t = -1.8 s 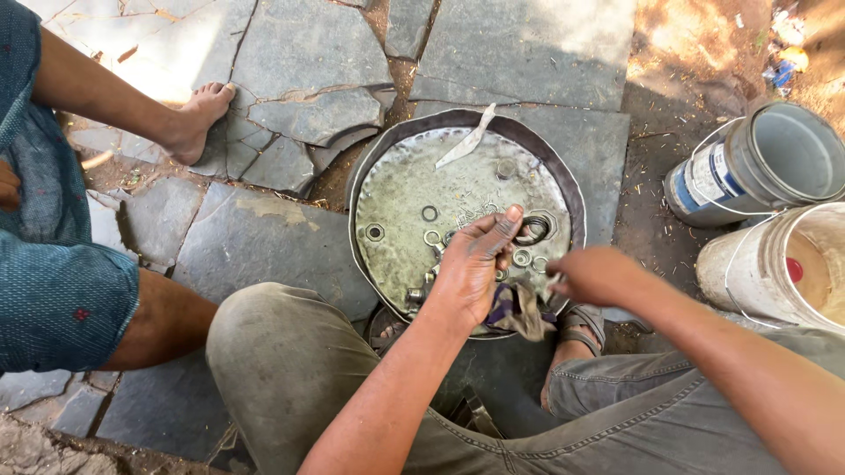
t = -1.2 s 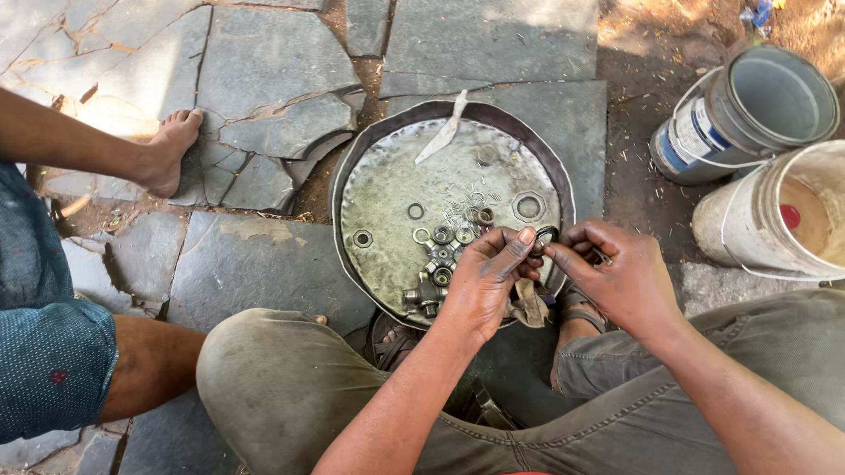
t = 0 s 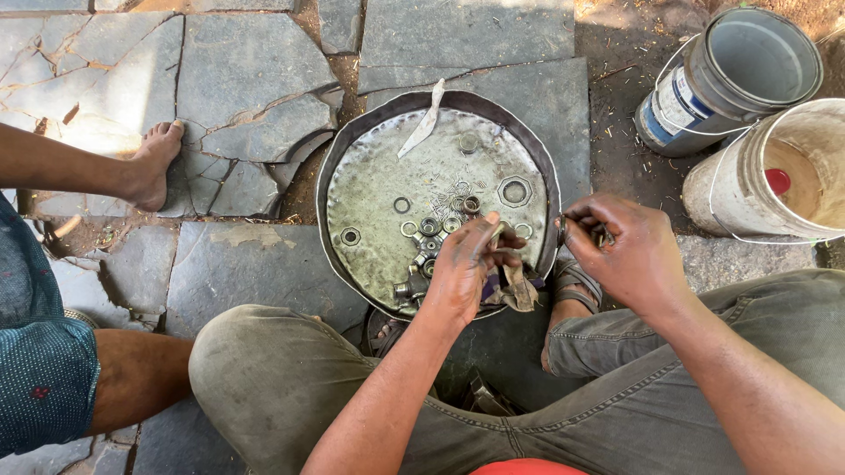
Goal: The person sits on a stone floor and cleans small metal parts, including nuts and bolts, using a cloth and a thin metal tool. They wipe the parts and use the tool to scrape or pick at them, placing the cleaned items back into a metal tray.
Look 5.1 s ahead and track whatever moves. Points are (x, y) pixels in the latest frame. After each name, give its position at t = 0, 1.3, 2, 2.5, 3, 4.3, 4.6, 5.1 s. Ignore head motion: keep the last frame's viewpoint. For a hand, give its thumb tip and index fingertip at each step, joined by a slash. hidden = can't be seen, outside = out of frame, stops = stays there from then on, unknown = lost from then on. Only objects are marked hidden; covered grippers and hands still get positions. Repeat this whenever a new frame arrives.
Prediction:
thin metal pick tool: hidden (598, 226) (597, 202) (608, 239) (625, 186) (618, 202) (616, 209) (606, 219)
dark metal ring: (560, 231) (529, 221) (508, 206) (517, 212) (535, 220) (528, 227) (525, 226) (515, 224)
shiny metal ring: (495, 236) (474, 233) (465, 225) (469, 224) (479, 233) (482, 234) (479, 234) (472, 234)
left hand: (491, 218)/(506, 232) (511, 230)/(516, 224) (505, 222)/(504, 217) (515, 229)/(511, 221) (531, 248)/(530, 236) (532, 253)/(522, 245) (530, 250)/(521, 246) (522, 244)/(519, 235)
right hand: (569, 227)/(571, 212) (571, 227)/(555, 208) (616, 203)/(598, 190) (552, 255)/(542, 245) (589, 198)/(577, 195) (573, 214)/(561, 206) (570, 221)/(560, 213) (560, 229)/(548, 226)

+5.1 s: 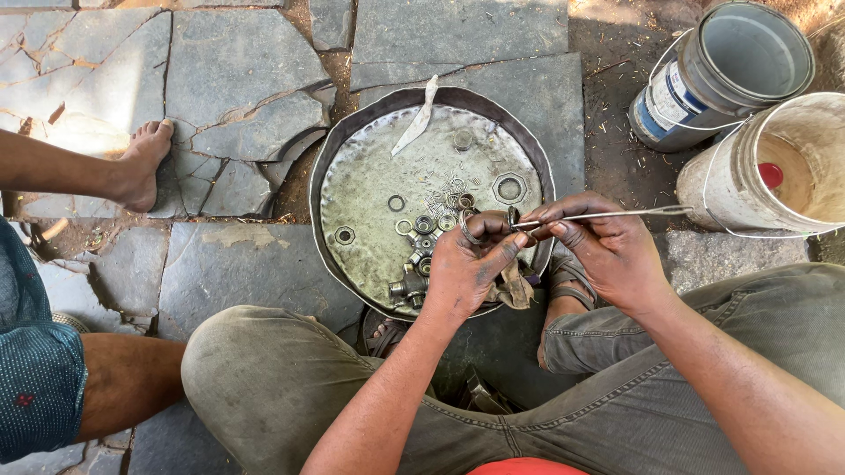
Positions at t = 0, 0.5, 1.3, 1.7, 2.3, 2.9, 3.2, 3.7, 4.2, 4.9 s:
thin metal pick tool: (603, 215) (613, 208) (597, 242) (624, 217) (598, 229) (594, 226) (596, 224) (602, 218) (595, 225) (596, 227)
dark metal ring: (512, 220) (522, 228) (506, 217) (501, 207) (525, 219) (524, 234) (524, 239) (523, 231) (521, 241) (518, 231)
shiny metal ring: (469, 231) (475, 235) (458, 226) (453, 224) (473, 238) (469, 235) (467, 237) (469, 235) (468, 234) (462, 229)
left hand: (519, 241)/(516, 231) (527, 250)/(527, 244) (489, 218)/(502, 227) (482, 214)/(494, 222) (519, 244)/(519, 235) (511, 239)/(518, 248) (507, 235)/(516, 250) (503, 236)/(510, 241) (505, 239)/(510, 253) (505, 230)/(513, 229)
right hand: (558, 225)/(545, 222) (568, 217)/(556, 211) (543, 243)/(535, 231) (573, 222)/(564, 208) (541, 227)/(537, 223) (546, 233)/(539, 228) (545, 231)/(531, 228) (550, 229)/(541, 214) (542, 241)/(533, 223) (541, 236)/(538, 218)

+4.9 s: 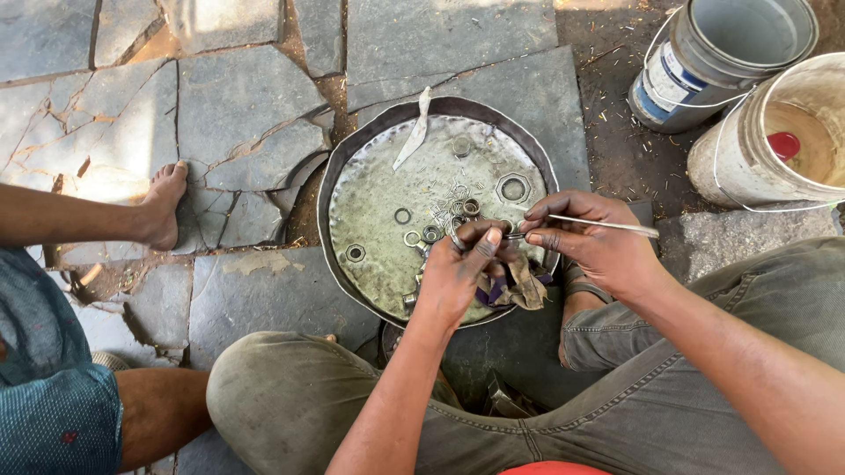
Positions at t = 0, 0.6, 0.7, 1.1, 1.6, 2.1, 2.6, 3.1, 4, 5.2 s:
thin metal pick tool: (590, 223) (598, 229) (605, 207) (628, 212) (560, 235) hidden hidden hidden (607, 177) (635, 182)
purple and tan striped rag: (516, 284) (516, 284) (516, 284) (516, 284) (516, 284) (478, 259) (495, 260) (504, 258) (494, 200) (547, 190)
dark metal ring: (512, 235) (486, 229) (480, 227) (488, 226) (385, 169) (393, 171) (401, 173) (408, 175) (462, 190) (504, 216)
shiny metal ring: (457, 237) (444, 230) (436, 226) (437, 225) (331, 194) (334, 190) (341, 190) (362, 187) (407, 207) (461, 218)
left hand: (498, 235)/(508, 232) (478, 240)/(483, 211) (473, 242)/(480, 208) (492, 252)/(483, 204) (398, 193)/(380, 164) (397, 191)/(378, 167) (397, 183)/(384, 208) (420, 193)/(410, 186) (478, 217)/(460, 175) (484, 218)/(500, 216)
right hand: (535, 237)/(530, 220) (554, 224)/(530, 212) (589, 205)/(553, 199) (600, 205)/(563, 205) (527, 228)/(525, 223) (493, 242)/(493, 233) (509, 227)/(512, 250) (524, 276)/(537, 268) (555, 177)/(542, 181) (573, 187)/(577, 169)

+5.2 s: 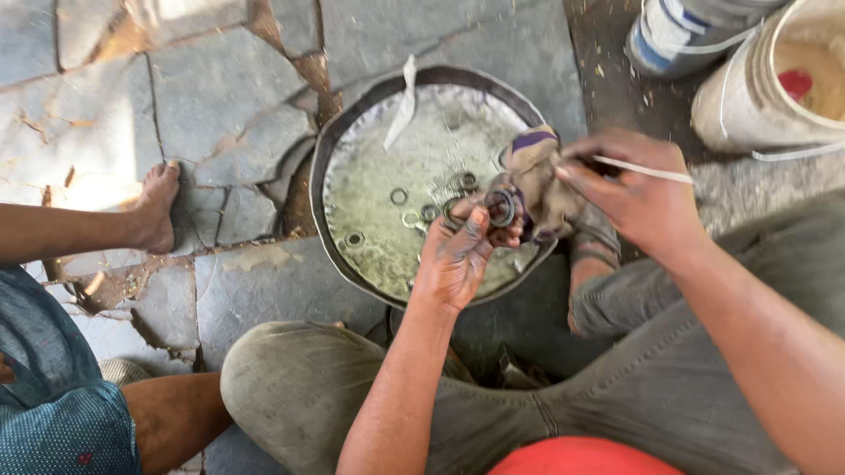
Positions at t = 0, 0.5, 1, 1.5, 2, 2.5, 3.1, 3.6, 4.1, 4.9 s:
thin metal pick tool: (630, 166) (568, 247) (567, 231) (641, 164) (608, 199) (546, 245) (556, 228) (566, 208) (555, 215) (554, 211)
purple and tan striped rag: (539, 185) (511, 209) (505, 207) (538, 210) (503, 190) (514, 210) (513, 227) (505, 211) (501, 209) (505, 220)
dark metal ring: (499, 208) (513, 209) (516, 213) (565, 176) (547, 186) (526, 195) (520, 204) (516, 209) (515, 202) (511, 208)
shiny metal ring: (457, 214) (467, 221) (470, 229) (485, 221) (432, 209) (476, 224) (474, 221) stops
left hand: (480, 213)/(496, 208) (515, 228)/(513, 220) (524, 234)/(517, 224) (510, 233)/(501, 201) (472, 199)/(470, 199) (520, 230)/(506, 221) (518, 233)/(502, 222) (517, 226)/(500, 219) (513, 223)/(494, 222) (506, 221)/(503, 223)
right hand: (567, 175)/(570, 156) (528, 223)/(530, 207) (528, 220)/(526, 199) (566, 176)/(561, 165) (556, 198)/(559, 174) (529, 223)/(531, 199) (525, 219)/(521, 201) (522, 211)/(517, 201) (525, 212)/(521, 195) (520, 211)/(518, 216)

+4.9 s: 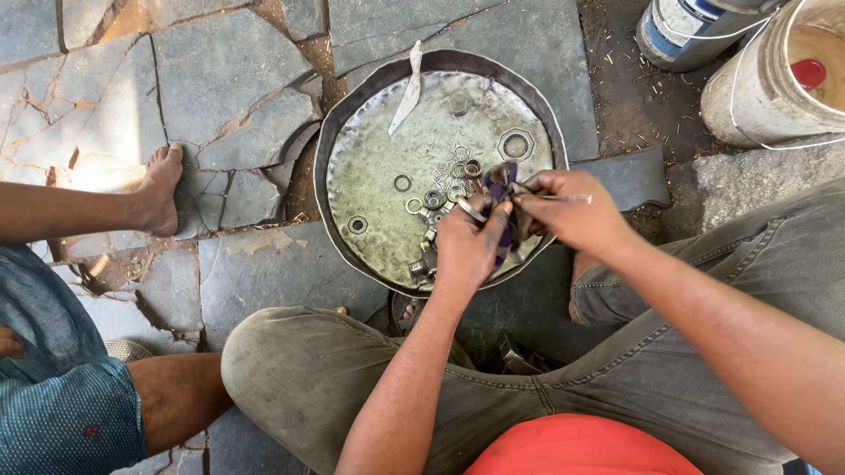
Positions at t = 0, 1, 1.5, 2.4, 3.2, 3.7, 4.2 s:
thin metal pick tool: (554, 198) (598, 138) (591, 170) (559, 154) (514, 218) (510, 190) (537, 183)
purple and tan striped rag: (506, 207) (437, 182) (513, 210) (478, 204) (505, 204) (506, 216) (504, 203)
dark metal ring: (512, 195) (513, 194) (513, 194) (438, 166) hidden hidden hidden
shiny metal ring: (470, 211) (463, 209) (459, 207) (399, 199) (471, 208) stops
left hand: (507, 208)/(504, 210) (406, 176)/(409, 174) (503, 199)/(503, 197) (430, 178)/(433, 167) (516, 219)/(496, 210) (517, 219)/(489, 221) (516, 219)/(492, 211)
right hand: (521, 198)/(519, 203) (619, 130)/(586, 140) (545, 174)/(533, 179) (536, 190)/(548, 198) (531, 206)/(523, 180) (529, 209)/(529, 187) (524, 198)/(525, 197)

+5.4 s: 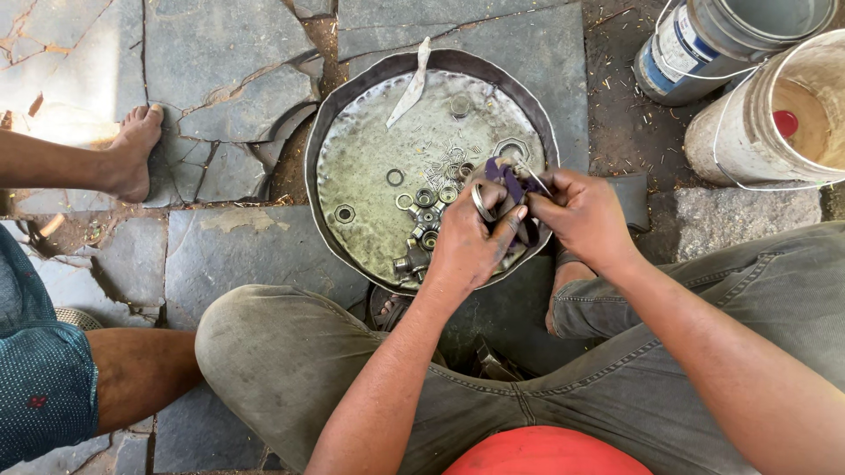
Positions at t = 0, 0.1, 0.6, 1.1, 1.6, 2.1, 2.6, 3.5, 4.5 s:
thin metal pick tool: (535, 179) (538, 175) (535, 179) (577, 171) (576, 167) (570, 168) (568, 172) (575, 163) (562, 170)
purple and tan striped rag: (512, 199) (515, 202) (515, 199) (528, 224) (523, 227) (522, 231) (521, 227) (519, 218) (515, 200)
dark metal ring: hidden hidden hidden (530, 196) (532, 201) (532, 205) (529, 205) (545, 200) (557, 216)
shiny metal ring: (482, 205) (482, 207) (481, 202) (468, 199) (464, 205) (466, 209) (467, 208) stops
left hand: (520, 214)/(501, 206) (522, 216)/(504, 206) (523, 211)/(501, 208) (511, 203)/(499, 213) (506, 202)/(505, 212) (508, 205)/(503, 219) (499, 202)/(516, 193) (511, 212)/(515, 199) (538, 233)/(531, 195)
right hand: (530, 201)/(529, 195) (529, 200)/(528, 203) (533, 201)/(538, 193) (561, 198)/(551, 197) (564, 204)/(550, 200) (564, 208)/(552, 206) (555, 215)/(545, 196) (565, 208)/(554, 194) (562, 204)/(556, 211)

